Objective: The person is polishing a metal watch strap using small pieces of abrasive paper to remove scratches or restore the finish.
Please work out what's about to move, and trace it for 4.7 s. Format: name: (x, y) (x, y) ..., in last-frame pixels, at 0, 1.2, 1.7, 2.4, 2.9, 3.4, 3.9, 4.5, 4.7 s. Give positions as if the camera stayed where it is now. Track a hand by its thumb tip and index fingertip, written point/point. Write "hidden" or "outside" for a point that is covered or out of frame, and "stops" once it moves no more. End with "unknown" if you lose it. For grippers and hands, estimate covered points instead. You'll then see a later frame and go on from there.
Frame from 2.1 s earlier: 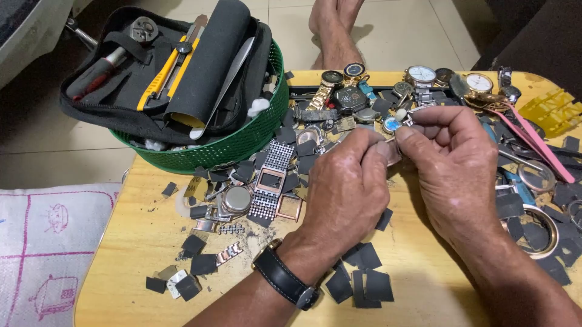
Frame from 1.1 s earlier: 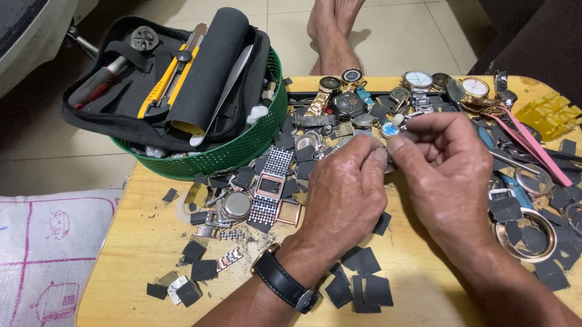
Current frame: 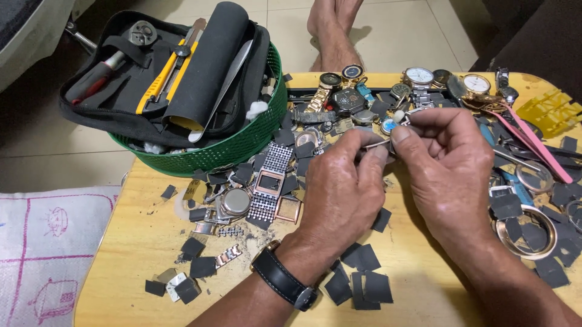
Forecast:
rose-gold metal watch strap piece: (380, 145) (377, 158) (384, 163) (385, 144) (388, 147) (384, 147) (392, 157) (404, 154) (390, 162)
small dark sandpaper square: (393, 145) (382, 155) (383, 149) (394, 140) (395, 140) (391, 145) (397, 142) (405, 134) (389, 145)
left hand: (380, 154)/(383, 152) (362, 146)/(359, 122) (367, 153)/(366, 125) (376, 150)/(383, 147) (388, 156)/(389, 154) (375, 148)/(385, 147) (386, 154)/(390, 154) (395, 156)/(382, 133) (382, 154)/(389, 154)
right hand: (400, 139)/(413, 121) (391, 157)/(391, 126) (394, 144)/(400, 132) (406, 135)/(414, 122) (402, 136)/(402, 124) (401, 140)/(407, 123) (407, 135)/(408, 118) (419, 130)/(425, 117) (397, 142)/(398, 125)

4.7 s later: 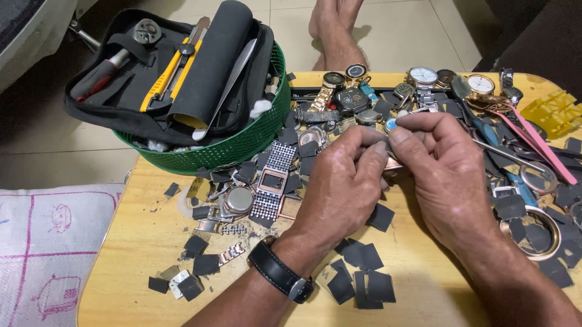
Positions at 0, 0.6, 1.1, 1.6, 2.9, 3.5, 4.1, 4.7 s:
rose-gold metal watch strap piece: (391, 161) (388, 154) (384, 165) (392, 175) (383, 155) (387, 158) (382, 151) (384, 147)
left hand: (383, 153)/(390, 153) (376, 151)/(374, 132) (366, 151)/(366, 118) (370, 162)/(368, 118) (380, 161)/(361, 112) (379, 162)/(370, 117) (375, 160)/(369, 117) (384, 152)/(380, 132)

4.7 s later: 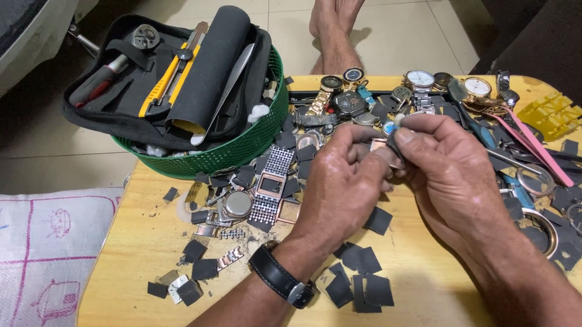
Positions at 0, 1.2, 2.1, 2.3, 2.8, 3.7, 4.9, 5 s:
rose-gold metal watch strap piece: (384, 151) (384, 158) (389, 157) (395, 160) (397, 166) (374, 138) (380, 158) (391, 163)
small dark sandpaper square: (394, 143) (391, 151) (390, 141) (395, 138) (395, 143) (382, 145) (380, 147) (385, 142)
left hand: (384, 156)/(380, 136) (380, 152)/(378, 147) (385, 153)/(383, 150) (391, 157)/(390, 155) (391, 163)/(391, 160) (372, 145)/(369, 143) (377, 158)/(382, 155) (383, 162)/(383, 165)
right hand: (406, 140)/(403, 124) (405, 144)/(398, 122) (403, 136)/(405, 125) (405, 133)/(400, 124) (403, 139)/(397, 125) (394, 140)/(392, 124) (387, 142)/(386, 132) (391, 138)/(397, 129)

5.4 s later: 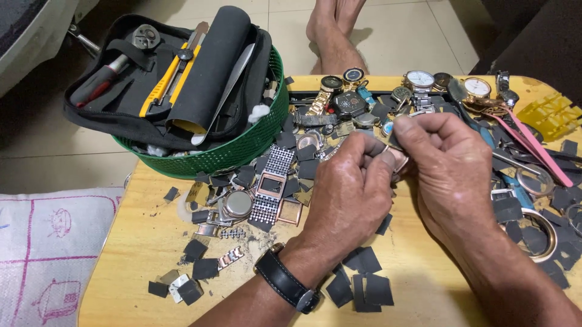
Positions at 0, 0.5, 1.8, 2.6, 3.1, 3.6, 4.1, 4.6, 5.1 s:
rose-gold metal watch strap piece: (396, 158) (379, 149) (391, 165) (392, 160) (387, 158) (393, 164) (389, 163) (387, 161) (395, 164)
small dark sandpaper square: (395, 137) (382, 140) (387, 140) (392, 134) (387, 138) (388, 139) (388, 146) (385, 148) (395, 141)
left hand: (389, 160)/(389, 165) (377, 158)/(378, 148) (384, 161)/(385, 166) (386, 160)/(386, 166) (381, 156)/(384, 156) (387, 163)/(387, 167) (379, 157)/(384, 158) stops
right hand: (406, 128)/(408, 125) (394, 152)/(390, 141) (396, 143)/(400, 113) (398, 137)/(394, 133) (392, 142)/(393, 143) (397, 140)/(394, 131) (397, 140)/(382, 139) (393, 142)/(384, 138) (403, 137)/(403, 130)

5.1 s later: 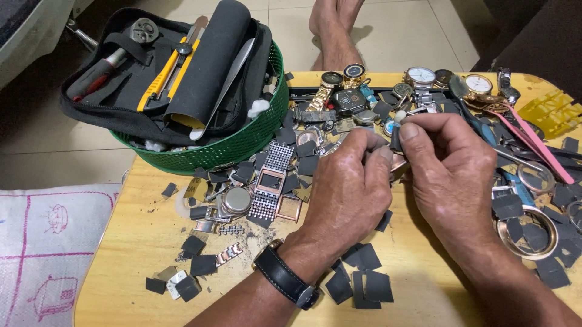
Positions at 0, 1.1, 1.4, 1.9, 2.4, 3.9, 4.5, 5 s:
rose-gold metal watch strap piece: (397, 161) (389, 160) (390, 161) (396, 163) (393, 158) (396, 163) (395, 161) (389, 147)
right hand: (405, 134)/(405, 127) (396, 141)/(398, 130) (393, 140)/(396, 129) (399, 136)/(391, 115) (400, 136)/(395, 132) (401, 137)/(399, 129) (402, 138)/(400, 131) (405, 138)/(407, 126)

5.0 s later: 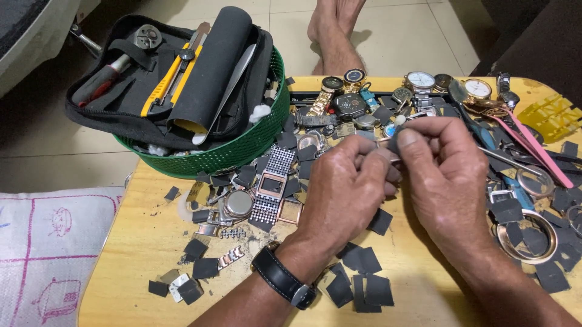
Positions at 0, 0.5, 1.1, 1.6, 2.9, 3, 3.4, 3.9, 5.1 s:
rose-gold metal watch strap piece: (388, 151) (391, 156) (392, 155) (379, 142) (394, 158) (383, 147) (387, 151) (388, 154) (391, 156)
left hand: (383, 160)/(388, 159) (387, 159)/(388, 167) (385, 159)/(391, 163) (372, 143)/(380, 152) (385, 158)/(391, 169) (376, 149)/(384, 156) (380, 152)/(379, 149) (379, 156)/(381, 149) (381, 157)/(383, 148)
right hand: (404, 141)/(406, 130) (403, 137)/(400, 136) (407, 136)/(408, 130) (408, 139)/(404, 138) (412, 135)/(402, 138) (411, 135)/(403, 137) (403, 139)/(399, 120) (400, 137)/(391, 122) (404, 138)/(410, 116)

